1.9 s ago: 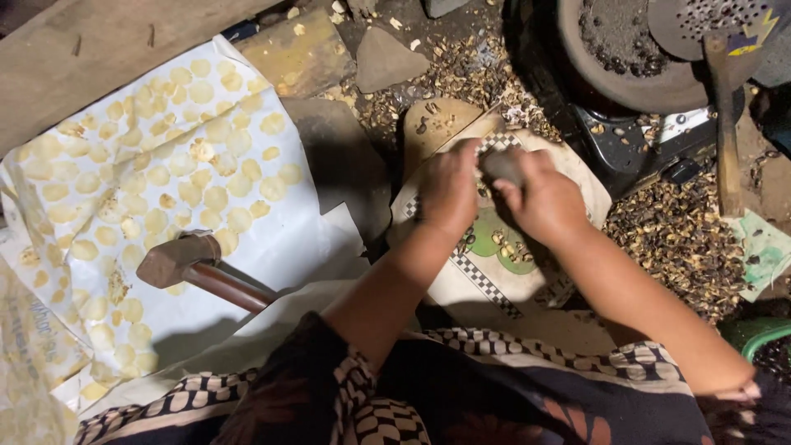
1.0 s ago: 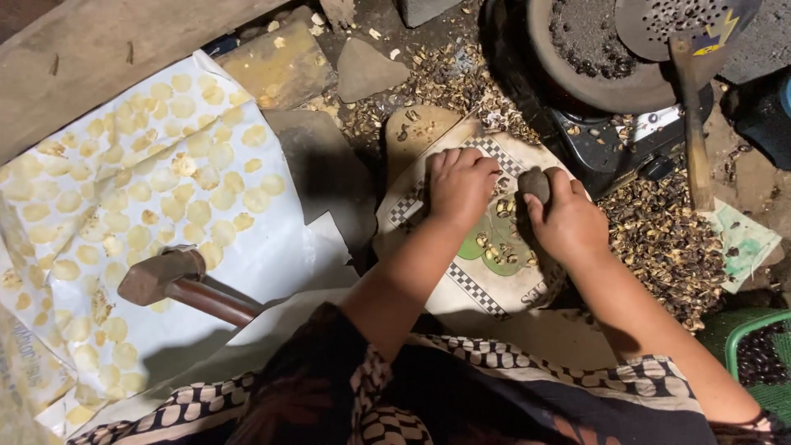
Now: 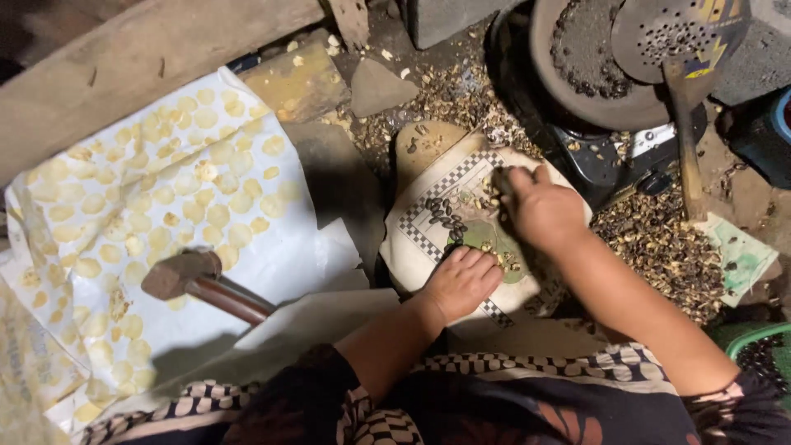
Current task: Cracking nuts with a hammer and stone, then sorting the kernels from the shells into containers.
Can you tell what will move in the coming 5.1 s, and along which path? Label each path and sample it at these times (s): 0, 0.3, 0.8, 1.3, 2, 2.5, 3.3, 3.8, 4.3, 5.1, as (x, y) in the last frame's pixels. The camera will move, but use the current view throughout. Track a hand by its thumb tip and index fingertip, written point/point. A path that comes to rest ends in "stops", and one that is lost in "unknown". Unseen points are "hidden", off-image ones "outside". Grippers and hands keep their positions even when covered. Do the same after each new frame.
round grey stone: (504, 182) (548, 218) (580, 234) stops
left hand: (494, 279)/(492, 272) (494, 273)/(490, 263) (469, 267)/(476, 250) (340, 391)/(334, 328) (335, 405)/(341, 334) (337, 410)/(347, 338) stops
right hand: (510, 202)/(516, 178) (539, 234)/(551, 191) (545, 235)/(529, 221) (526, 235)/(528, 244) (501, 243)/(509, 250) (516, 251)/(518, 251) (531, 260)/(532, 225) (522, 259)/(522, 239) (527, 234)/(518, 221) (539, 238)/(533, 236)

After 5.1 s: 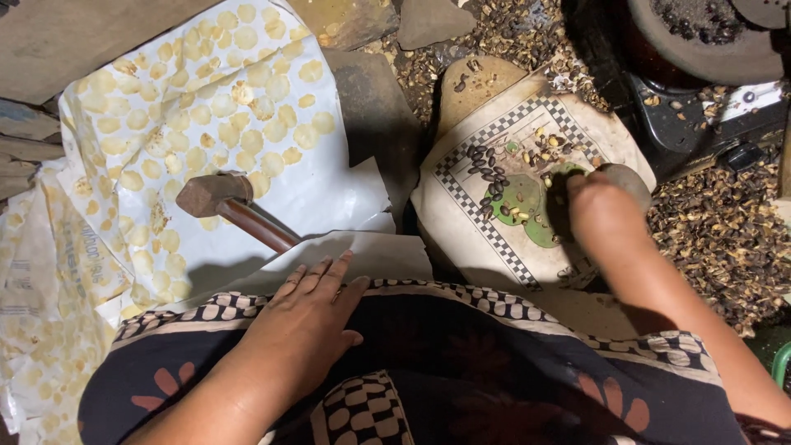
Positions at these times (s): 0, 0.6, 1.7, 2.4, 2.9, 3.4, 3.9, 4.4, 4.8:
handful of pale kernels: hidden hidden hidden (505, 181) (517, 208) (505, 195) (491, 182) (475, 167) (483, 160)
left hand: (357, 339)/(368, 275) (357, 343)/(371, 279) (363, 336)/(378, 278) (516, 158)/(518, 172) (538, 188)/(541, 207) (535, 137)/(526, 146) (512, 162)/(519, 154) (480, 141)/(487, 155) (478, 134)/(500, 134)
right hand: (578, 188)/(572, 186) (551, 198)/(557, 188) (550, 173)/(552, 174) (576, 142)/(580, 124) (573, 137)/(570, 129) (568, 144)/(587, 141) (545, 156)/(541, 144) (549, 163)/(547, 159) (539, 143)/(550, 128)

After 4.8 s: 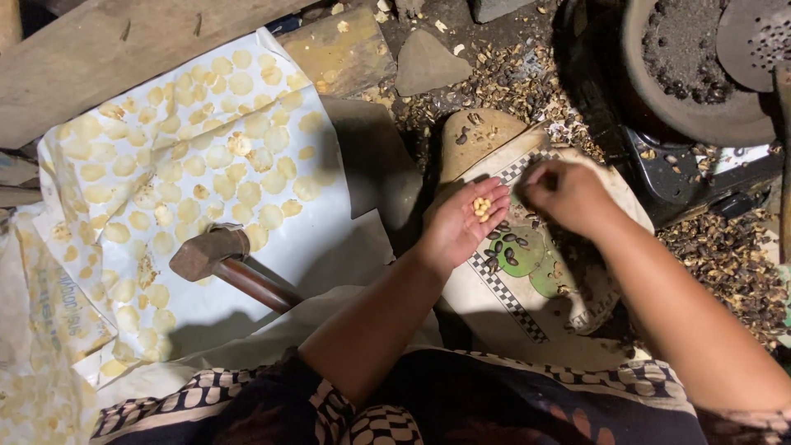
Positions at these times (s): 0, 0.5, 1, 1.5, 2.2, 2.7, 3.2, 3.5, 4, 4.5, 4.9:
handful of pale kernels: (481, 209) (513, 223) (548, 238) (587, 255) (558, 278) (459, 195) (363, 115) (325, 111) (366, 117) (419, 129) (170, 76)
left hand: (476, 183)/(497, 182) (591, 232)/(607, 221) (441, 118)/(440, 121) (442, 129)/(443, 132) (443, 114)/(444, 116) (446, 123)/(467, 139) (344, 90)/(353, 83) (317, 82)/(322, 84) (359, 92)/(365, 92) (406, 102)/(411, 98) (132, 19)/(170, 39)
right hand: (536, 192)/(547, 176) (595, 227)/(599, 207) (591, 259)/(587, 271) (597, 232)/(586, 245) (544, 261)/(535, 266) (461, 146)/(444, 146) (430, 122)/(434, 123) (431, 125)/(435, 124) (429, 126)/(436, 121) (405, 125)/(401, 111) (385, 197)/(372, 175)

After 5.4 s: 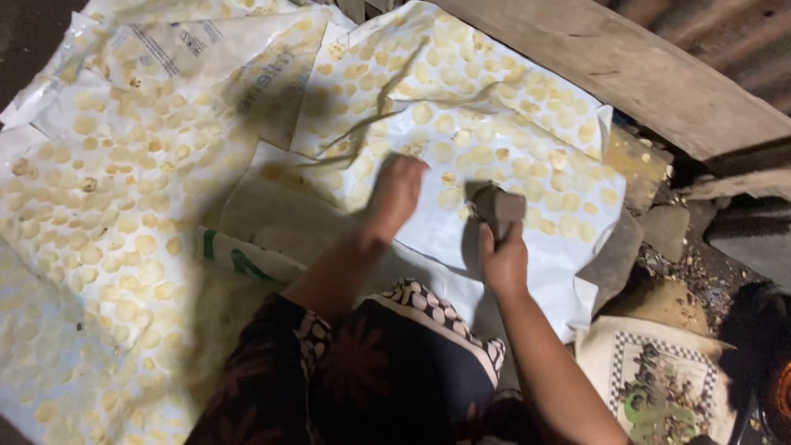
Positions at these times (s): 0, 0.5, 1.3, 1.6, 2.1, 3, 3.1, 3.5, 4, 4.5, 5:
hammer with brown handle: (498, 216) (465, 185) (444, 157) (441, 168) (442, 174) (445, 195) (440, 195) (507, 151) (460, 166) (497, 198) (499, 201)
left hand: (418, 174)/(425, 169) (419, 184)/(418, 173) (399, 189)/(396, 174) (404, 189)/(401, 188) (396, 187)/(398, 177) (395, 189)/(397, 184) (393, 192)/(398, 185) (414, 189)/(421, 167) (400, 193)/(393, 171) (354, 174)/(366, 159) (353, 174)/(363, 154)
right hand: (483, 227)/(504, 220) (463, 205)/(488, 192) (444, 178)/(460, 174) (442, 183)/(461, 175) (440, 187)/(465, 177) (442, 213)/(457, 220) (436, 211)/(458, 199) (481, 169)/(492, 179) (446, 186)/(468, 179) (484, 207)/(508, 204) (364, 208)/(368, 179)

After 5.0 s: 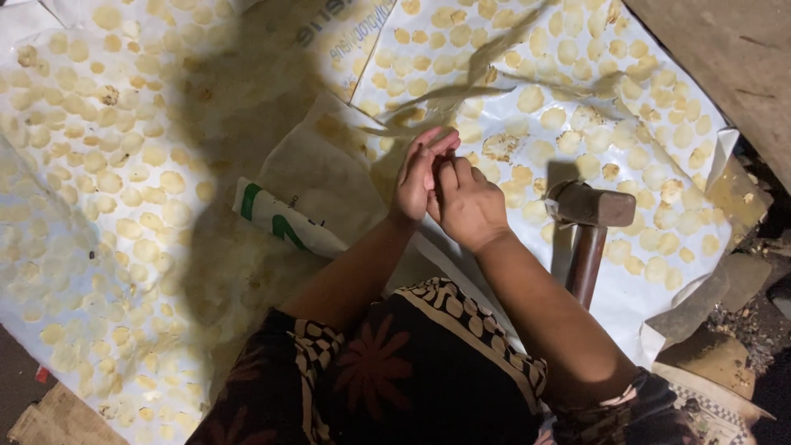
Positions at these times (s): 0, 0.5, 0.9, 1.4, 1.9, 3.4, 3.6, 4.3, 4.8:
hammer with brown handle: (591, 227) (591, 227) (591, 227) (591, 227) (607, 303) (627, 302) (668, 303) (697, 331) (691, 298)
left hand: (425, 149)/(440, 127) (426, 147)/(442, 128) (455, 168)/(465, 193) (490, 194)/(496, 193) (573, 231)/(590, 229) (602, 222)/(613, 221) (595, 207)/(612, 201) (603, 256)/(631, 241) (562, 173)/(571, 162)
right hand: (432, 194)/(445, 162) (447, 184)/(455, 181) (469, 172)/(476, 171) (610, 227)/(632, 243) (584, 309)/(599, 312) (602, 314)/(642, 320) (641, 316)/(654, 321) (650, 321)/(657, 320) (656, 307)/(671, 319)

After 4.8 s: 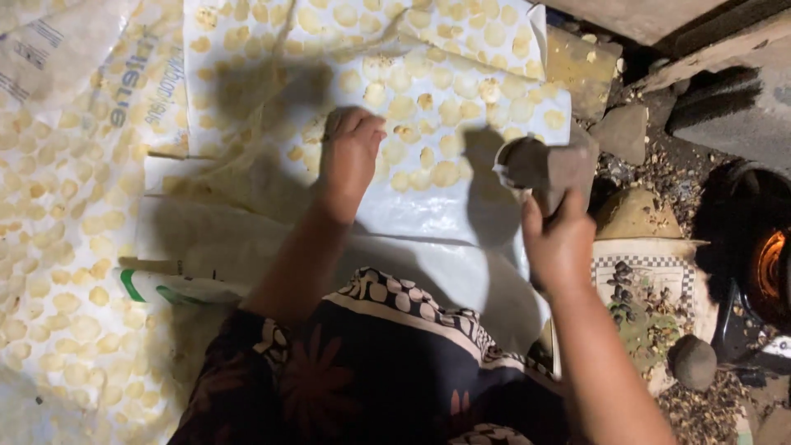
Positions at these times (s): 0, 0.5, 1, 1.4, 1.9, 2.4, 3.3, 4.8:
hammer with brown handle: (546, 179) (593, 189) (483, 211) (475, 203) (458, 207) (479, 170) (455, 204) (503, 152)
left hand: (384, 137)/(382, 124) (445, 192)/(458, 176) (413, 152)/(409, 134) (397, 147)/(399, 144) (406, 183)/(413, 165) (383, 128)/(393, 119) (391, 150)/(370, 117) (347, 156)/(333, 117)
right hand: (528, 202)/(551, 204) (552, 210)/(561, 202) (473, 218)/(501, 197) (468, 222)/(496, 199) (454, 214)/(472, 195) (464, 204)/(490, 187) (454, 230)/(482, 216) (643, 213)/(660, 207)

